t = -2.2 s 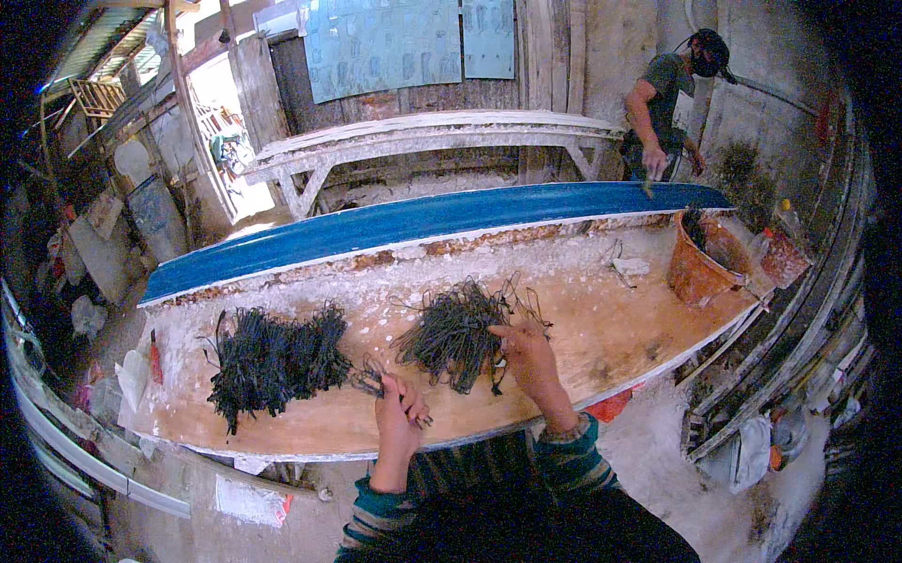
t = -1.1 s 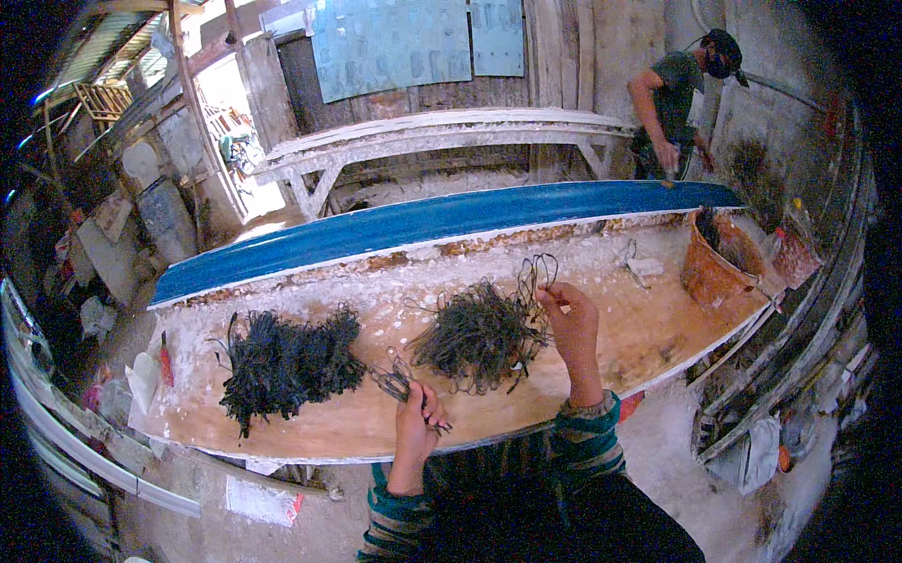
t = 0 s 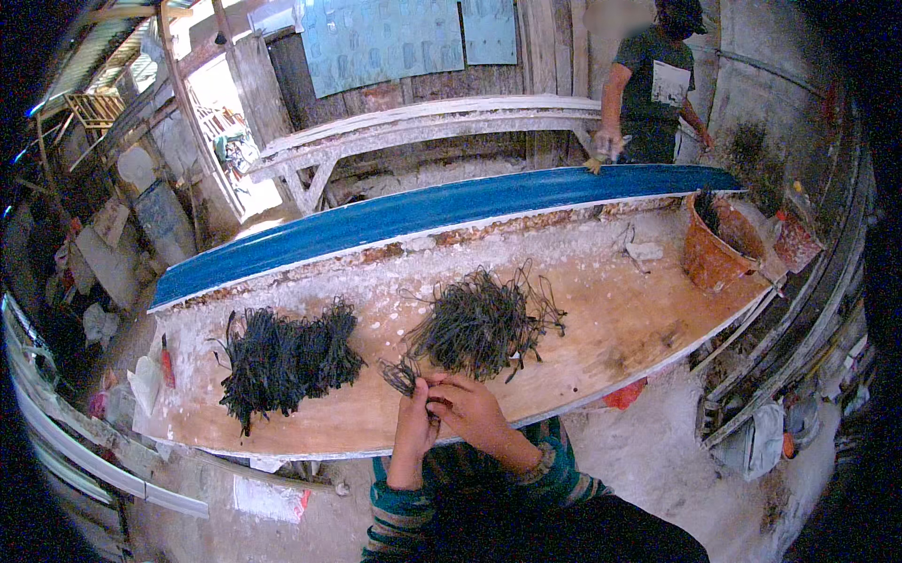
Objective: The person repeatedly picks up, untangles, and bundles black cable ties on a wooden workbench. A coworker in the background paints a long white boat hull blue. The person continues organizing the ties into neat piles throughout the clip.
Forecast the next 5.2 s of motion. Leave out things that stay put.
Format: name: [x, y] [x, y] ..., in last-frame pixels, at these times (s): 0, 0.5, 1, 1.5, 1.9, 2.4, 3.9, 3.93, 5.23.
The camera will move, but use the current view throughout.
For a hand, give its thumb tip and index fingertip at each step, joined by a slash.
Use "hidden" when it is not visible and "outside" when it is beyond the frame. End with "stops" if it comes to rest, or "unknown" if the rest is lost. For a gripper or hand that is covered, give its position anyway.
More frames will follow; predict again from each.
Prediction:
small bundle of black ties: [411, 386] [407, 385] [405, 383] [414, 385] [436, 387] [421, 387] stops
black looped tie: hidden hidden [540, 316] [470, 399] hidden hidden hidden hidden hidden
black looped tie: hidden hidden hidden hidden hidden [528, 354] [538, 281] [543, 276] [528, 318]
left hand: [416, 379]/[437, 377] [405, 376]/[424, 385] [404, 376]/[425, 384] [417, 376]/[437, 385] [444, 392]/[457, 396] [432, 383]/[443, 386] [426, 382]/[438, 389] [426, 379]/[438, 387] [432, 382]/[445, 385]
right hand: [435, 403]/[430, 392] [498, 371]/[485, 355] [540, 309]/[537, 303] [486, 372]/[490, 382] [443, 361]/[457, 370] [524, 353]/[528, 342] [562, 274]/[567, 277] [566, 272]/[572, 274] [533, 331]/[534, 316]

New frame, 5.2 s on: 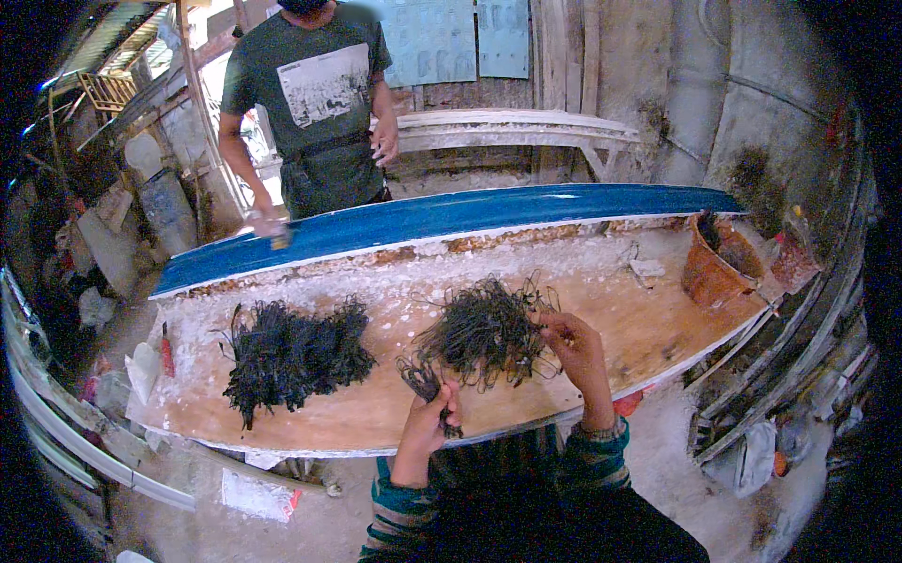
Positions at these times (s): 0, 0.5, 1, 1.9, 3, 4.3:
small bundle of black ties: [428, 390] [423, 385] [425, 384] [446, 394] [440, 391] [431, 390]
black looped tie: [536, 325] [538, 368] [527, 387] hidden hidden hidden
black looped tie: hidden hidden hidden hidden [549, 306] [479, 358]
left hand: [441, 384]/[453, 387] [433, 383]/[447, 387] [439, 382]/[451, 386] [471, 410]/[471, 410] [453, 389]/[460, 397] [455, 390]/[453, 389]
right hand: [540, 337]/[542, 323] [538, 371]/[544, 362] [538, 380]/[536, 376] [451, 392]/[455, 381] [560, 305]/[559, 301] [500, 362]/[501, 354]

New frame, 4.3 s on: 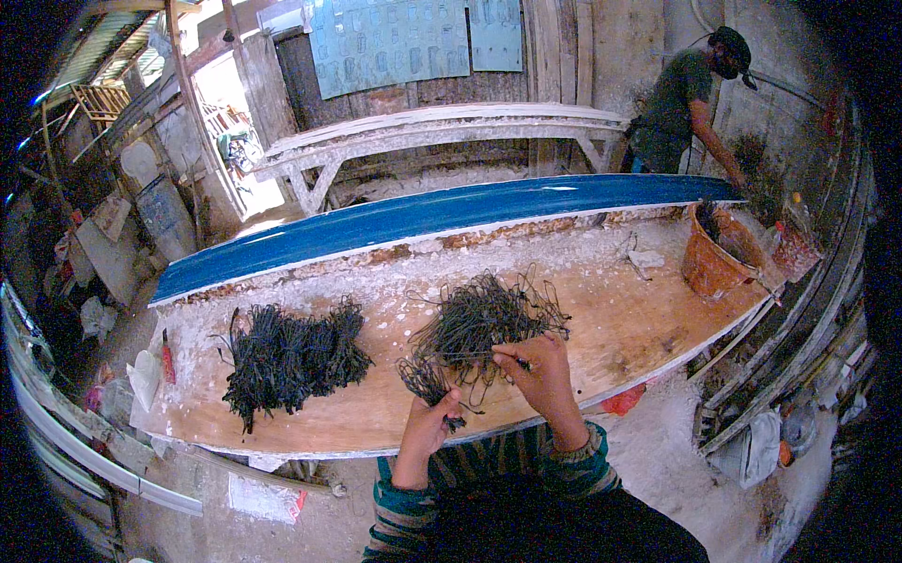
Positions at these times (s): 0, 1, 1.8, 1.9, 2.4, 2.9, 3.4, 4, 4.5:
small bundle of black ties: [430, 388] [414, 388] [413, 387] [411, 385] [413, 387] [414, 388] [416, 384] [405, 386] [404, 387]
black looped tie: hidden hidden hidden hidden [485, 337] [442, 396] hidden hidden hidden
black looped tie: hidden hidden hidden hidden hidden hidden [434, 305] [451, 317] [438, 397]
left hand: [454, 389]/[452, 387] [422, 382]/[436, 391] [413, 377]/[429, 388] [412, 377]/[429, 387] [416, 377]/[430, 387] [424, 379]/[432, 376] [423, 379]/[432, 382] [413, 382]/[420, 374] [413, 379]/[422, 380]
right hand: [498, 360]/[499, 351] [450, 417]/[454, 411] [487, 323]/[486, 312] [481, 322]/[482, 313] [490, 329]/[498, 327] [445, 405]/[449, 397] [454, 319]/[453, 314] [464, 319]/[466, 317] [451, 406]/[455, 400]

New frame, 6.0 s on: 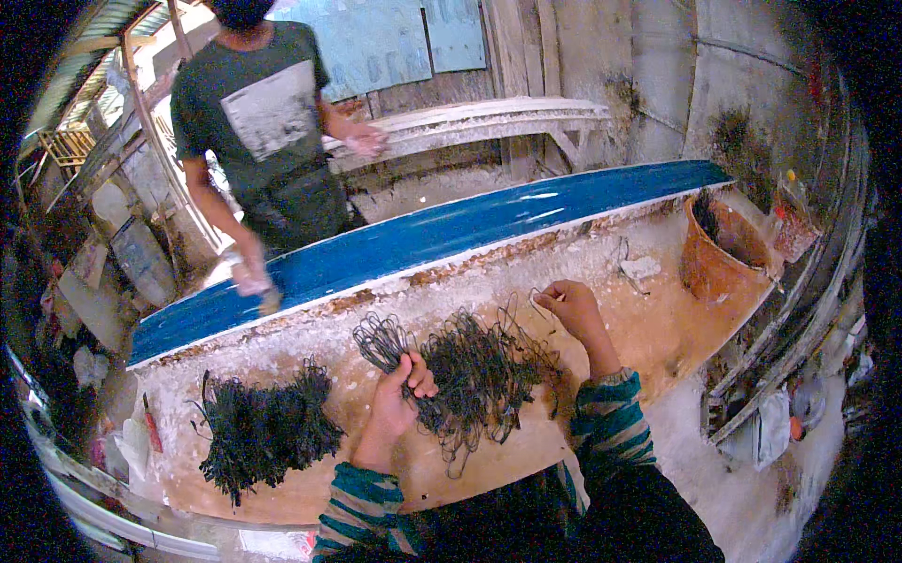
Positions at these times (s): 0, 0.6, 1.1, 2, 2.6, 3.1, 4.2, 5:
small bundle of black ties: [395, 358] [410, 361] [413, 364] [354, 356] [359, 355] [359, 359] [382, 355] [375, 357]
black looped tie: [540, 308] [414, 347] hidden hidden hidden hidden hidden hidden
black looped tie: hidden hidden hidden [500, 326] [506, 319] [501, 322] [414, 330] [398, 338]
left hand: [402, 355]/[417, 362] [446, 375]/[440, 369] [436, 384]/[441, 393] [354, 346]/[370, 345] [363, 347]/[378, 349] [358, 349]/[373, 348] [389, 354]/[402, 341] [387, 349]/[397, 347]
right hand: [537, 302]/[547, 302] [428, 366]/[441, 377] [421, 377]/[430, 386] [512, 335]/[502, 330] [516, 330]/[517, 321] [515, 356]/[513, 344] [436, 370]/[429, 358] [435, 380]/[425, 375]

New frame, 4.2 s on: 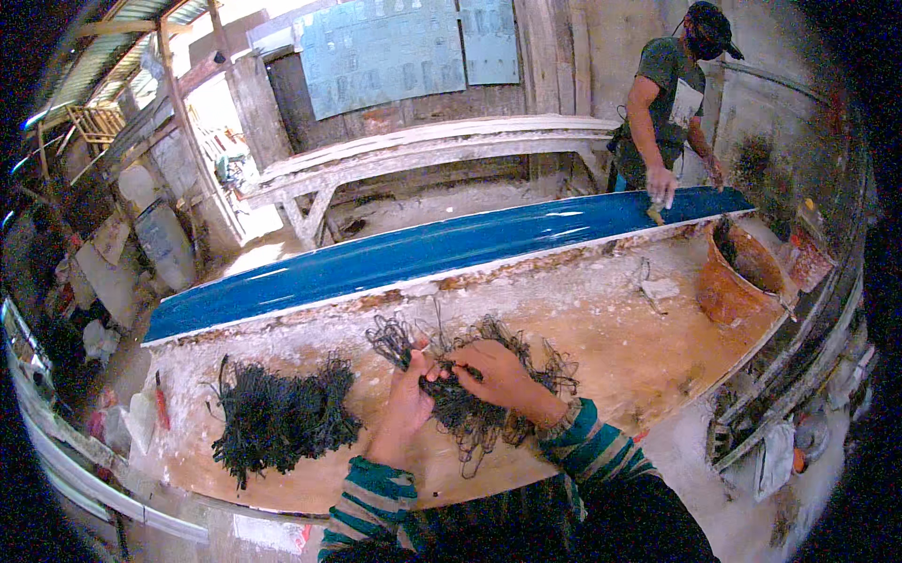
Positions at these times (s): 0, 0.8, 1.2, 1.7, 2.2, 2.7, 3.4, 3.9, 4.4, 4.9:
small bundle of black ties: [406, 353] [400, 354] [406, 355] [373, 353] [343, 349] [367, 351] [396, 351] [362, 350] [366, 350] [370, 349]
black looped tie: [440, 331] [424, 338] [411, 336] hidden hidden hidden hidden hidden hidden hidden
black looped tie: hidden hidden hidden hidden hidden [438, 331] [419, 357] hidden hidden hidden
left hand: [414, 353]/[427, 341] [411, 348]/[421, 347] [415, 354]/[427, 345] [376, 340]/[391, 354] [333, 341]/[354, 348] [379, 341]/[391, 345] [403, 346]/[417, 352] [364, 340]/[379, 344] [380, 342]/[384, 344] [382, 343]/[390, 338]
right hand: [458, 371]/[453, 359] [456, 381]/[448, 374] [452, 387]/[444, 382] [466, 361]/[460, 354] [471, 371]/[468, 364] [473, 350]/[472, 346] [451, 372]/[446, 365] [469, 368]/[454, 358] [476, 366]/[471, 360] [470, 351]/[468, 341]

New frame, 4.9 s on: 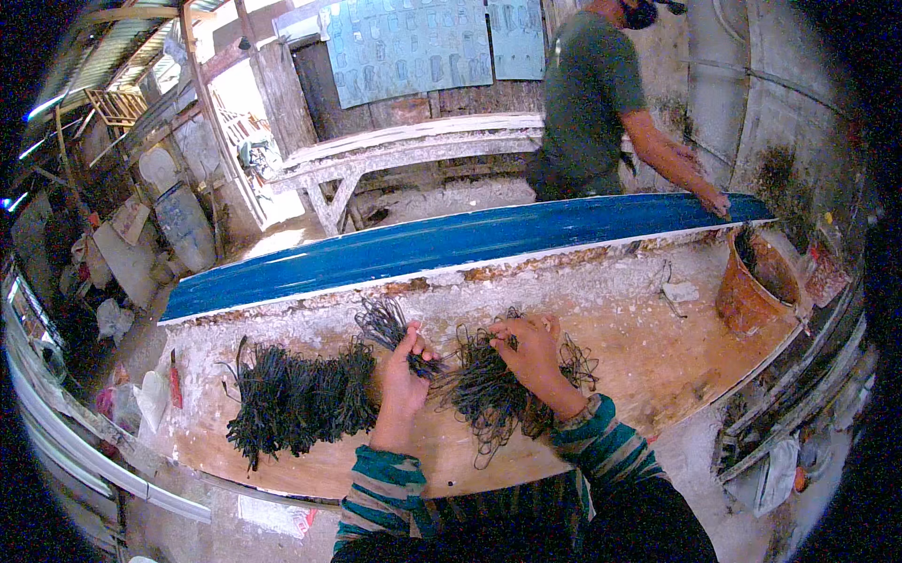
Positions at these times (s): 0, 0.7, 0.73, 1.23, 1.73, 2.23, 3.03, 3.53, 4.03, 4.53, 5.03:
small bundle of black ties: [396, 335] [431, 343] [428, 344] [382, 336] [391, 337] [400, 338] [419, 337] [433, 338] stops
black looped tie: [482, 335] [449, 355] [448, 356] hidden hidden hidden hidden hidden hidden hidden hidden
black looped tie: hidden hidden hidden hidden hidden [471, 369] [471, 314] [464, 334] [463, 337] [470, 328] [470, 325]
left hand: [409, 330]/[417, 325] [447, 344]/[455, 342] [443, 343]/[451, 343] [388, 326]/[399, 332] [393, 328]/[406, 334] [404, 329]/[416, 335] [439, 336]/[443, 334] [454, 343]/[455, 339] [447, 343]/[450, 342] [465, 350]/[455, 344] [450, 342]/[455, 349]
right hand: [496, 342]/[494, 332] [473, 369]/[470, 361] [471, 370]/[468, 363] [480, 367]/[477, 359] [476, 375]/[474, 367] [480, 376]/[482, 370] [497, 336]/[500, 334] [483, 350]/[487, 347] [480, 353]/[483, 351] [490, 348]/[494, 343] [487, 344]/[491, 343]

